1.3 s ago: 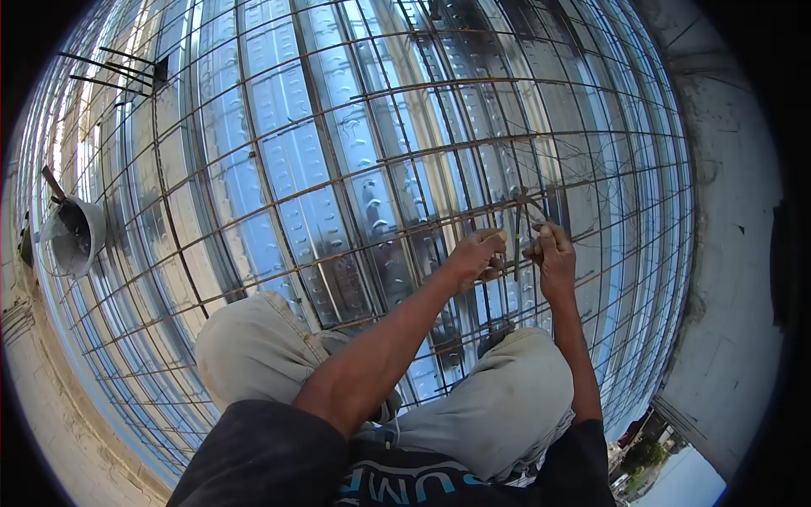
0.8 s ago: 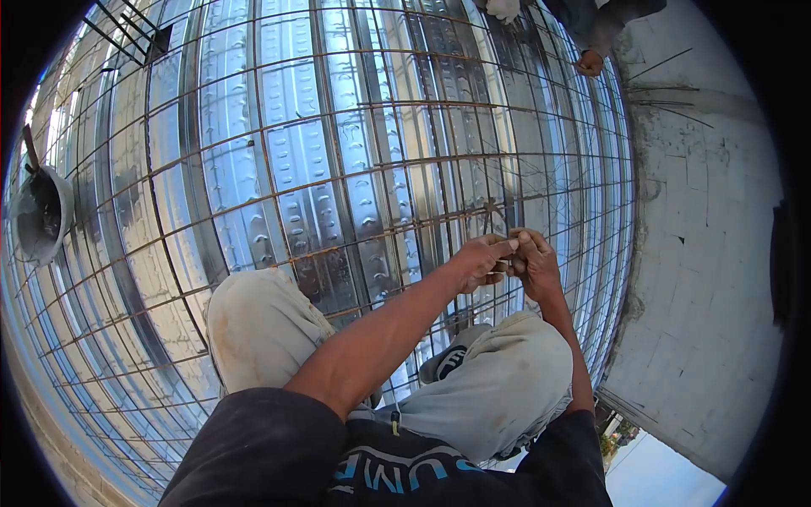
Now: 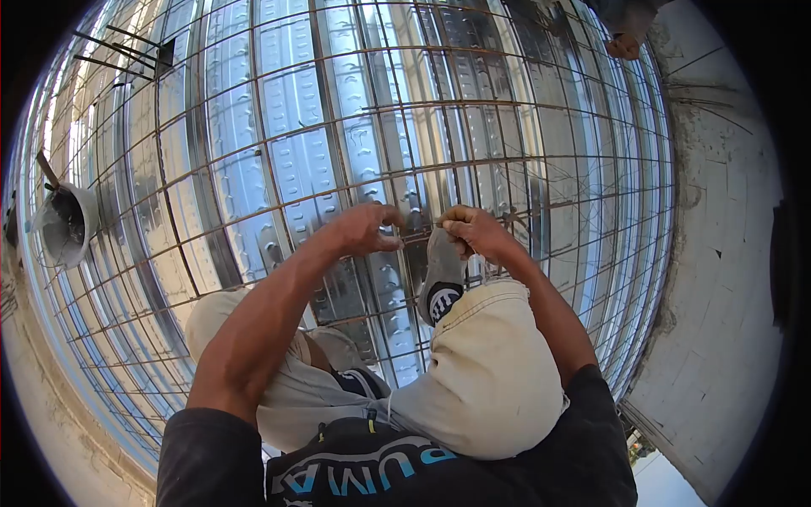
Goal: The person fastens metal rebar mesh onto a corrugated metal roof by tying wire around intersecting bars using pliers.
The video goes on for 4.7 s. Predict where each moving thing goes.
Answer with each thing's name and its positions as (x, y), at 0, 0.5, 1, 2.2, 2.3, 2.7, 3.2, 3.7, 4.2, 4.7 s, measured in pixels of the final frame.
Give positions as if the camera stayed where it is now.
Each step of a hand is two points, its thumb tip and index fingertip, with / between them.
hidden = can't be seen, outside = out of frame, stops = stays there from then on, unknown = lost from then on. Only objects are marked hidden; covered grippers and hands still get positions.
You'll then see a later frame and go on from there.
metal pliers with yellow-marked handles: (514, 223) (514, 223) (514, 223) (514, 223) (514, 223) (514, 223) (514, 223) (514, 223) (510, 219) (535, 221)
short piece of tie wire: (419, 229) (416, 170) (412, 169) (419, 176) (417, 177) (421, 168) (431, 166) (431, 170) (422, 170) (423, 168)
left hand: (395, 241)/(393, 221) (400, 168)/(392, 158) (402, 164)/(398, 163) (424, 170)/(415, 169) (421, 171)/(417, 168) (414, 172)/(418, 168) (423, 178)/(424, 166) (430, 172)/(423, 166) (418, 175)/(418, 164) (416, 179)/(423, 165)
right hand: (450, 223)/(445, 225) (436, 182)/(427, 183) (426, 188)/(420, 185) (410, 192)/(406, 189) (411, 194)/(408, 191) (435, 174)/(429, 172) (443, 163)/(449, 164) (436, 193)/(441, 196) (503, 210)/(512, 207) (534, 218)/(541, 215)

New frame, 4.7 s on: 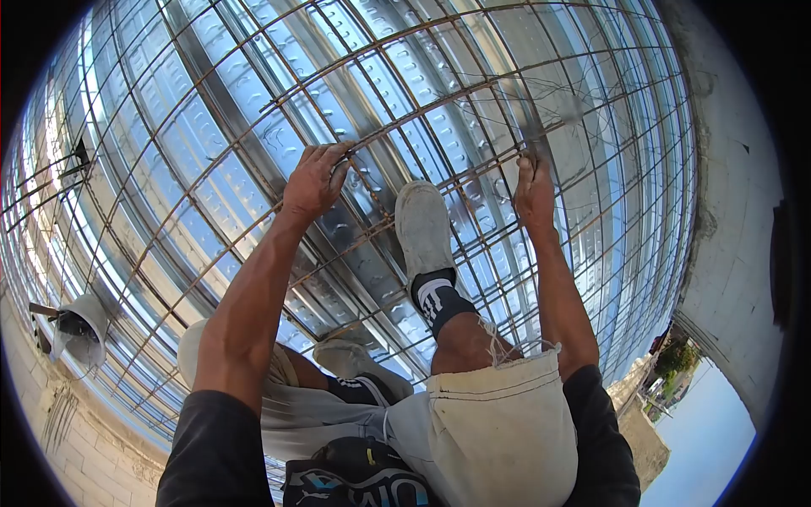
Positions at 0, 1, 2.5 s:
metal pliers with yellow-marked handles: (530, 156) (371, 175) (370, 183)
short piece of tie wire: (351, 148) (339, 159) (339, 160)
right hand: (521, 160)/(531, 151) (396, 196)/(390, 164) (389, 210)/(409, 204)

